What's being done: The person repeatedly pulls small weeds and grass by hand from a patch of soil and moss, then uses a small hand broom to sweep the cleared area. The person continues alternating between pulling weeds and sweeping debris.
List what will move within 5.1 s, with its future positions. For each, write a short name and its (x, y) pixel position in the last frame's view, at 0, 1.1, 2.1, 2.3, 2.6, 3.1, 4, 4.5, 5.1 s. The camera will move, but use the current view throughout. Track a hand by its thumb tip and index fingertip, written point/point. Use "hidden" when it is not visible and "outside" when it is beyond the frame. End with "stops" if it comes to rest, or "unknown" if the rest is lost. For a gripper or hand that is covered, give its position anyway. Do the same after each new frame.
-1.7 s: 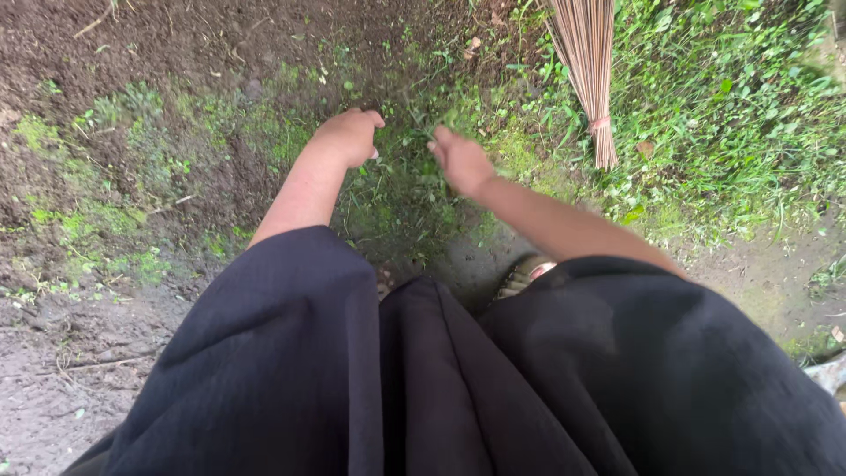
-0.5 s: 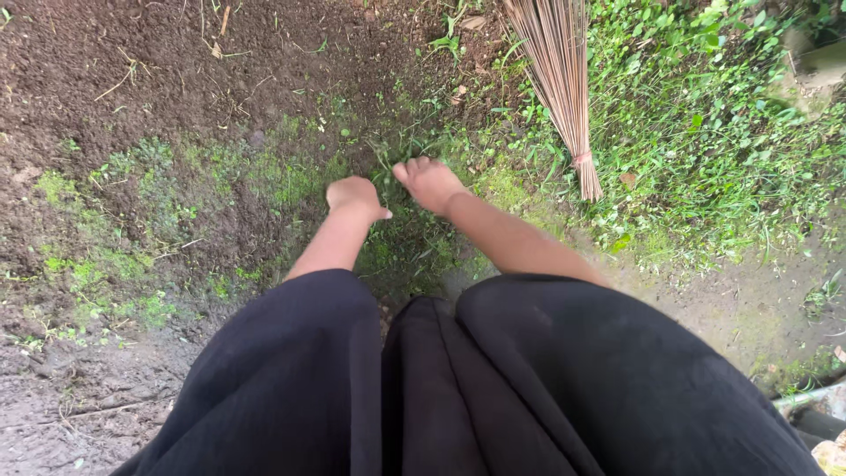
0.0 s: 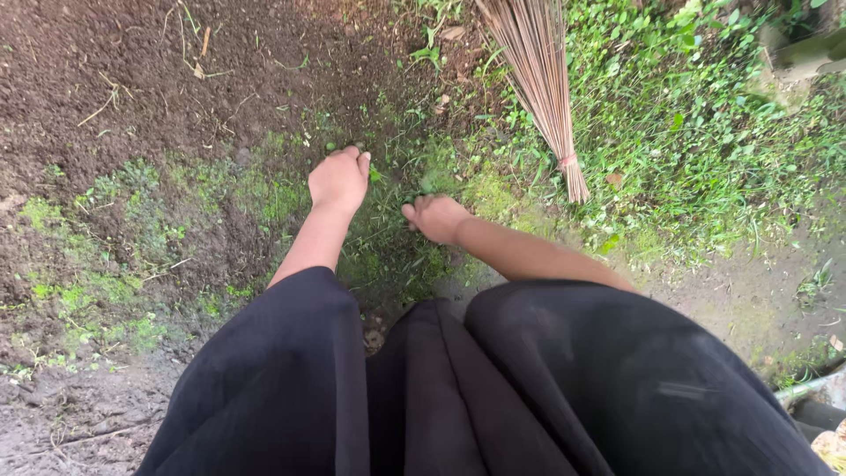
clump of leafy green weeds: hidden (427, 110) (414, 110) (369, 88) (349, 77) (349, 60) (396, 53) stops
left hand: (364, 156)/(353, 164) (370, 175)/(323, 131) (368, 174)/(321, 131) (368, 174)/(320, 130) (367, 174)/(320, 131) (369, 174)/(313, 126) (376, 182)/(308, 131) (373, 188)/(311, 132) (667, 355)/(711, 324)
right hand: (416, 219)/(421, 208) (442, 150)/(442, 143) (409, 131)/(414, 140) (382, 137)/(384, 122) (358, 119)/(361, 103) (349, 101)/(351, 89) (423, 172)/(425, 164) (431, 170)/(431, 163) (441, 171)/(442, 167)

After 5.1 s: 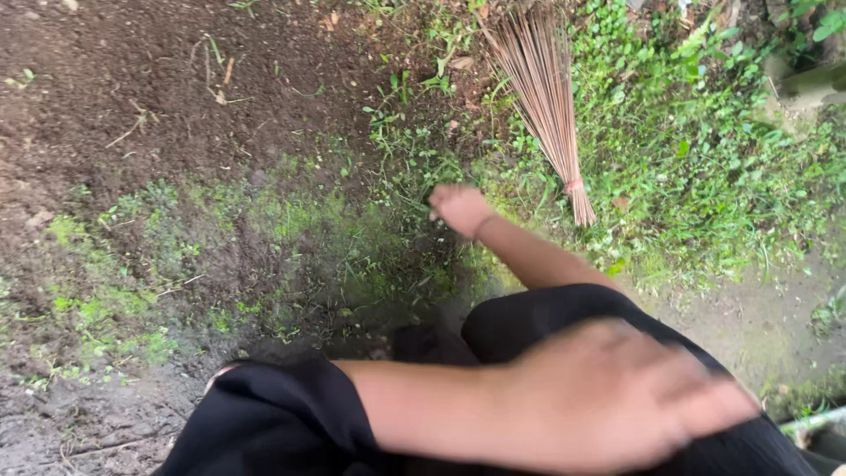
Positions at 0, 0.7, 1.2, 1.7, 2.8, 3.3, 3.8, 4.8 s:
small tuft of grass and weeds: hidden hidden hidden hidden (445, 71) (451, 45) stops
left hand: (665, 406)/(708, 375) (402, 225)/(360, 166) stops
right hand: (447, 203)/(448, 198) (461, 192)/(463, 192) (451, 213)/(452, 205) (479, 179)/(485, 170) (447, 96)/(456, 74) (519, 148)/(529, 136) (527, 142)/(527, 131) (445, 165)/(444, 150)

